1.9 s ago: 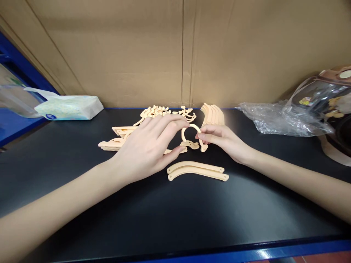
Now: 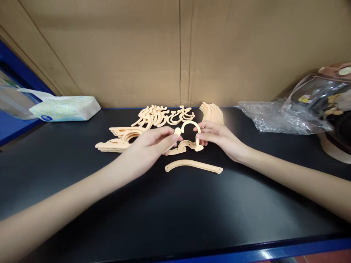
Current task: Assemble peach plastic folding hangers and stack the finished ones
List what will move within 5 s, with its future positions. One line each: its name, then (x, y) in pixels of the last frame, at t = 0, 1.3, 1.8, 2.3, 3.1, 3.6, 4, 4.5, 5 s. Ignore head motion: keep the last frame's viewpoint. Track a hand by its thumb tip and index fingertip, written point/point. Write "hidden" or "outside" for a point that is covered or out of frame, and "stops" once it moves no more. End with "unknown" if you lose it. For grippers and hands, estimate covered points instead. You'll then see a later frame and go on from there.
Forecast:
peach plastic hanger hook: (197, 129) (201, 126) (200, 127) (197, 130) (198, 129) (199, 128) (199, 128) (199, 128) (205, 125)
curved peach hanger arm: (165, 140) (172, 152) (175, 153) (174, 153) (174, 153) (173, 153) (172, 153) (171, 153) (167, 152)
left hand: (181, 135)/(177, 148) (183, 157)/(183, 160) (187, 158)/(185, 160) (186, 158)/(188, 155) (185, 157)/(184, 155) (185, 156)/(181, 157) (186, 156)/(183, 153) (184, 156)/(181, 154) (181, 153)/(186, 145)
right hand: (196, 135)/(196, 134) (199, 133)/(197, 126) (198, 133)/(194, 126) (196, 136)/(193, 129) (195, 137)/(196, 130) (195, 137)/(198, 129) (195, 137)/(199, 129) (194, 137)/(198, 129) (194, 137)/(203, 133)

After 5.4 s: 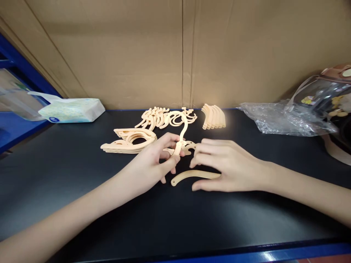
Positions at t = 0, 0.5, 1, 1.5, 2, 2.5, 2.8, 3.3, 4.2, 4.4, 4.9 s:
peach plastic hanger hook: (185, 124) (173, 125) (179, 132) (183, 135) (182, 135) (182, 134) (184, 134) (188, 136) (194, 142) (197, 147) (196, 146)
curved peach hanger arm: (165, 167) (155, 169) (154, 177) (153, 179) (154, 180) (156, 179) (159, 177) (159, 175) (144, 167) (147, 164) (149, 165)
curved peach hanger arm: (201, 174) (193, 165) (204, 156) (202, 158) (202, 163) (202, 164) (202, 165) (202, 166) (204, 161) (205, 157) (202, 146)
left hand: (181, 157)/(185, 146) (177, 138)/(174, 152) (178, 147)/(182, 148) (182, 149)/(184, 151) (186, 153)/(185, 157) (189, 156)/(181, 161) (190, 156)/(182, 161) (187, 157)/(189, 161) (186, 164)/(174, 171) (189, 172)/(170, 174) (186, 169)/(171, 173)
right hand: (194, 188)/(195, 172) (198, 164)/(189, 168) (193, 160)/(199, 158) (190, 162)/(196, 157) (190, 167)/(195, 157) (190, 168)/(196, 160) (191, 170)/(198, 163) (191, 171)/(197, 163) (188, 173)/(202, 160) (187, 174)/(203, 156) (190, 176)/(198, 139)

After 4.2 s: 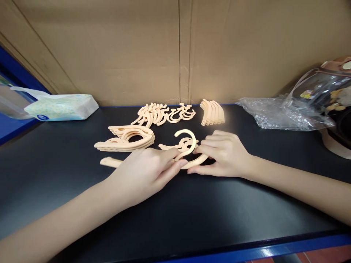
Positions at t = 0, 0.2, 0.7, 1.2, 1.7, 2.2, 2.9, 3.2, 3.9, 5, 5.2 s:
peach plastic hanger hook: (193, 139) (195, 144) (195, 143) (193, 137) (212, 132) (212, 136) (213, 137) (221, 128) (220, 134) (218, 132) (216, 133)
curved peach hanger arm: (140, 166) (144, 163) (145, 164) (159, 168) (202, 170) (214, 163) (214, 163) (219, 159) (219, 157) (220, 160) (220, 161)
curved peach hanger arm: (203, 158) (204, 154) (201, 142) (197, 135) (213, 130) (214, 135) (216, 135) (223, 126) (223, 130) (221, 128) (219, 130)
small peach hanger end piece: hidden hidden hidden hidden hidden hidden hidden (184, 147) (187, 153) (186, 162) (186, 164)
left hand: (184, 161)/(172, 170) (188, 170)/(168, 172) (185, 167)/(169, 171) (187, 175)/(184, 166) (196, 173)/(196, 168) (195, 160)/(199, 152) (187, 152)/(195, 145) (183, 152)/(191, 150) (194, 155)/(188, 159) (197, 166)/(186, 167) (195, 167)/(183, 166)
right hand: (187, 171)/(201, 157) (186, 172)/(202, 153) (189, 174)/(196, 135) (197, 149)/(196, 147) (218, 138)/(211, 127) (219, 136)/(210, 136) (215, 164)/(216, 168) (220, 161)/(220, 165) (212, 161)/(205, 155) (211, 162)/(200, 154) (210, 166)/(199, 158)

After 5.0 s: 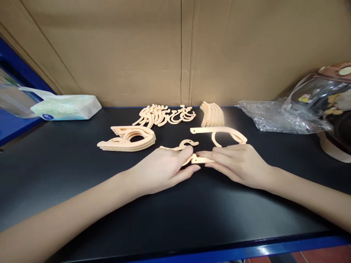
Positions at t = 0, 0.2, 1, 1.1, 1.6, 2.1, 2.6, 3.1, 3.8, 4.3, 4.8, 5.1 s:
peach plastic hanger hook: (217, 134) (215, 135) (210, 142) (210, 142) (211, 142) (210, 141) (210, 141) (210, 140) (210, 144) (218, 130) (216, 131) (214, 133)
curved peach hanger arm: (218, 160) (218, 161) (216, 164) (217, 164) (216, 164) (215, 165) (216, 164) (216, 165) (216, 169) (208, 166) (208, 172) (207, 172)
curved peach hanger arm: (219, 129) (218, 131) (213, 139) (213, 139) (214, 138) (213, 138) (213, 137) (213, 136) (213, 139) (220, 130) (219, 129) (217, 130)
small peach hanger end piece: (185, 162) (185, 164) (185, 166) (185, 167) (184, 168) (183, 171) (183, 171) (185, 172) (192, 159) (197, 149) (196, 157) (200, 161)
left hand: (196, 166)/(185, 167) (194, 167)/(183, 165) (194, 170)/(180, 167) (194, 170)/(180, 167) (192, 169)/(181, 167) (190, 170)/(181, 170) (192, 175)/(181, 171) (194, 174)/(182, 172) (183, 176)/(183, 178) (176, 155)/(192, 160) (193, 179)/(189, 170) (189, 175)/(191, 172)
right hand: (209, 163)/(199, 154) (208, 166)/(199, 158) (208, 169)/(198, 165) (208, 169)/(198, 165) (208, 169)/(197, 164) (208, 169)/(197, 164) (208, 168)/(197, 163) (208, 169)/(199, 164) (220, 146)/(214, 148) (226, 137)/(217, 134) (223, 139)/(217, 137) (223, 140)/(218, 140)

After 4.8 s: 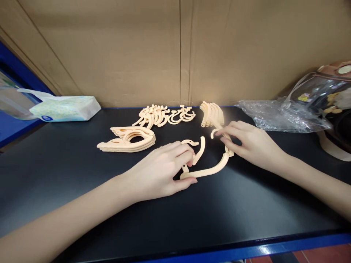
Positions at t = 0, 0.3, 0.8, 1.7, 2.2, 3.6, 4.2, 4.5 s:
peach plastic hanger hook: (216, 131) (214, 133) (213, 136) (208, 151) (207, 155) (186, 151) (183, 157) (183, 158)
curved peach hanger arm: (209, 172) (207, 172) (206, 172) (205, 171) (206, 175) (178, 151) (174, 150) (172, 150)
curved peach hanger arm: (219, 129) (217, 130) (216, 132) (212, 148) (211, 153) (196, 164) (184, 166) (184, 166)
small peach hanger end piece: (197, 157) (201, 162) (204, 167) (200, 163) (199, 164) (182, 150) stops
small peach hanger end piece: (182, 144) (182, 144) (182, 144) (182, 144) (182, 144) (182, 144) (201, 147) (202, 147)
left hand: (194, 179)/(189, 171) (190, 176)/(192, 173) (187, 173)/(193, 174) (188, 160)/(190, 163) (191, 162)/(183, 168) (185, 148)/(183, 137) (176, 147)/(179, 149) (179, 152)/(185, 151)
right hand: (224, 139)/(217, 137) (223, 140)/(218, 139) (222, 143)/(222, 140) (220, 153)/(219, 154) (220, 159)/(216, 161) (208, 187)/(191, 148) (223, 154)/(214, 155) (228, 148)/(213, 153)

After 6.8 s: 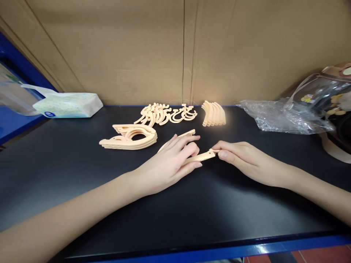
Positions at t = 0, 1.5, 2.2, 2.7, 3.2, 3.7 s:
curved peach hanger arm: (190, 160) (189, 164) (189, 164) (189, 165) (188, 166) (187, 168)
small peach hanger end piece: (219, 151) (220, 158) (220, 160) (222, 164) (223, 164) (224, 168)
left hand: (200, 164)/(195, 163) (200, 170)/(194, 172) (200, 170)/(192, 172) (199, 170)/(193, 173) (198, 170)/(193, 172) (200, 171)/(193, 166)
right hand: (217, 153)/(215, 160) (216, 165)/(220, 163) (215, 163)/(222, 163) (214, 165)/(218, 163) (213, 164)/(218, 165) (214, 170)/(219, 170)

